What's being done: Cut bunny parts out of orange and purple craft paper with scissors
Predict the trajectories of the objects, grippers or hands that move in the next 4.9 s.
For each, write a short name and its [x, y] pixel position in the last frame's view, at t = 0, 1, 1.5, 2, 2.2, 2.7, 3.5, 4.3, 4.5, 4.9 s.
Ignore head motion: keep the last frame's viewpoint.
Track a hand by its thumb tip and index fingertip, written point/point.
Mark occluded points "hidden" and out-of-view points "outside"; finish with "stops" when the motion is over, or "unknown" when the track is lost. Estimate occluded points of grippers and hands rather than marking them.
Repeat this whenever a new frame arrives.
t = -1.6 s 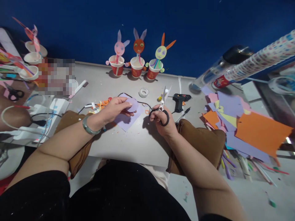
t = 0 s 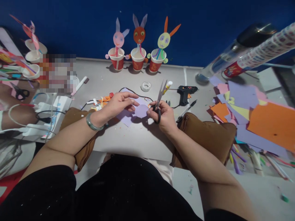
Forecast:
small purple paper circle: [141, 111] [144, 110] [144, 110] [144, 109] [143, 110] [142, 111] [141, 111] [129, 101] [141, 107] [141, 109]
left hand: [136, 101]/[138, 98] [135, 97]/[140, 91] [136, 98]/[139, 91] [131, 101]/[135, 87] [134, 97]/[135, 91] [142, 108]/[142, 103] [141, 111]/[136, 111] [136, 100]/[133, 104] [138, 104]/[135, 107] [136, 108]/[134, 109]

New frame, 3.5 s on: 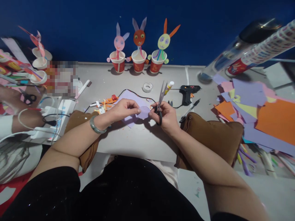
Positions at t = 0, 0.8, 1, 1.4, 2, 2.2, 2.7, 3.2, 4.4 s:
small purple paper circle: [143, 112] [130, 102] [143, 109] [143, 110] [143, 114] [143, 111] [144, 111] [144, 110] [114, 91]
left hand: [143, 112]/[138, 113] [138, 101]/[135, 106] [140, 105]/[138, 108] [138, 110]/[137, 110] [142, 116]/[137, 117] [141, 113]/[137, 116] [141, 111]/[138, 116] [141, 100]/[141, 113] [111, 91]/[113, 89]

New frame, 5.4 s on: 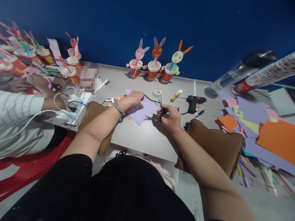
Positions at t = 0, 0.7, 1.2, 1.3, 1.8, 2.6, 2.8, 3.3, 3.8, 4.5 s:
black-handled scissors: [162, 108] [162, 107] [163, 106] [165, 105] [173, 103] [193, 104] [161, 124] [161, 126] [190, 100] [191, 104]
purple paper sheet with drawn outlines: [142, 110] [142, 110] [143, 113] [143, 113] [153, 105] [173, 94] [163, 97] [160, 97] [165, 92] [169, 90]
left hand: [141, 107]/[142, 101] [144, 108]/[146, 101] [146, 108]/[146, 105] [146, 106]/[146, 105] [152, 98]/[151, 92] [152, 84]/[148, 93] [151, 80]/[152, 100] [150, 95]/[152, 93] [154, 91]/[155, 87] [168, 118]/[169, 111]
right hand: [158, 111]/[159, 107] [159, 110]/[160, 106] [158, 109]/[160, 105] [159, 108]/[162, 104] [160, 108]/[168, 103] [179, 105]/[185, 100] [162, 117]/[161, 115] [159, 119]/[159, 118] [174, 104]/[182, 99] [175, 103]/[183, 101]

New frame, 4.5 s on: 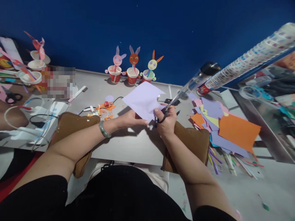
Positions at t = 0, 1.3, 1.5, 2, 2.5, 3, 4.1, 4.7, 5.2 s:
black-handled scissors: [167, 108] [149, 115] [147, 114] stops
purple paper sheet with drawn outlines: [144, 100] [145, 87] [145, 84] [145, 87] stops
left hand: [149, 124]/[149, 116] [131, 100]/[129, 97] [131, 96]/[128, 95] [134, 99]/[133, 98] [135, 100]/[131, 100] [135, 101]/[132, 100] [134, 99]/[130, 99] [133, 98]/[128, 98] [133, 97]/[127, 98]
right hand: [154, 108]/[161, 106] [143, 120]/[144, 113] [139, 122]/[142, 115] [139, 121]/[143, 117] [140, 118]/[144, 117] [141, 118]/[144, 117] [140, 118]/[144, 117] stops

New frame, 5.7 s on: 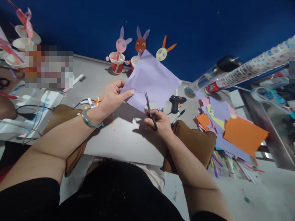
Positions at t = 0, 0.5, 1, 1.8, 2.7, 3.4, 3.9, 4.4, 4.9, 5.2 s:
purple paper sheet with drawn outlines: [150, 82] [150, 84] [150, 85] [149, 88] [152, 91] [154, 91] [156, 93] [156, 93] [155, 95] [154, 95]
left hand: [137, 90]/[129, 91] [138, 93]/[131, 91] [138, 92]/[130, 90] [144, 102]/[139, 102] [141, 103]/[136, 106] [144, 103]/[137, 103] [141, 104]/[134, 108] [141, 105]/[135, 106] [144, 105]/[135, 104] [143, 105]/[135, 103]

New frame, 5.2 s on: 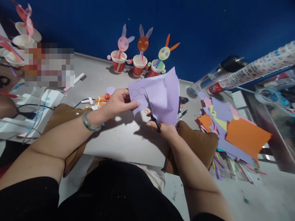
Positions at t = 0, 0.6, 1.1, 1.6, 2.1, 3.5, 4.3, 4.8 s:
purple paper sheet with drawn outlines: [157, 96] [157, 96] [149, 90] [136, 96] [140, 96] [143, 99] [145, 99] [149, 97]
left hand: [146, 105]/[136, 103] [141, 104]/[140, 98] [137, 91]/[133, 94] [132, 92]/[131, 93] [133, 95]/[131, 95] [140, 103]/[132, 102] [139, 102]/[135, 102] [47, 43]/[83, 51]
right hand: [144, 122]/[147, 115] [144, 122]/[148, 116] [141, 126]/[144, 119] [144, 130]/[146, 122] [143, 130]/[145, 123] [145, 127]/[144, 122] [145, 128]/[146, 121] [146, 123]/[147, 119]

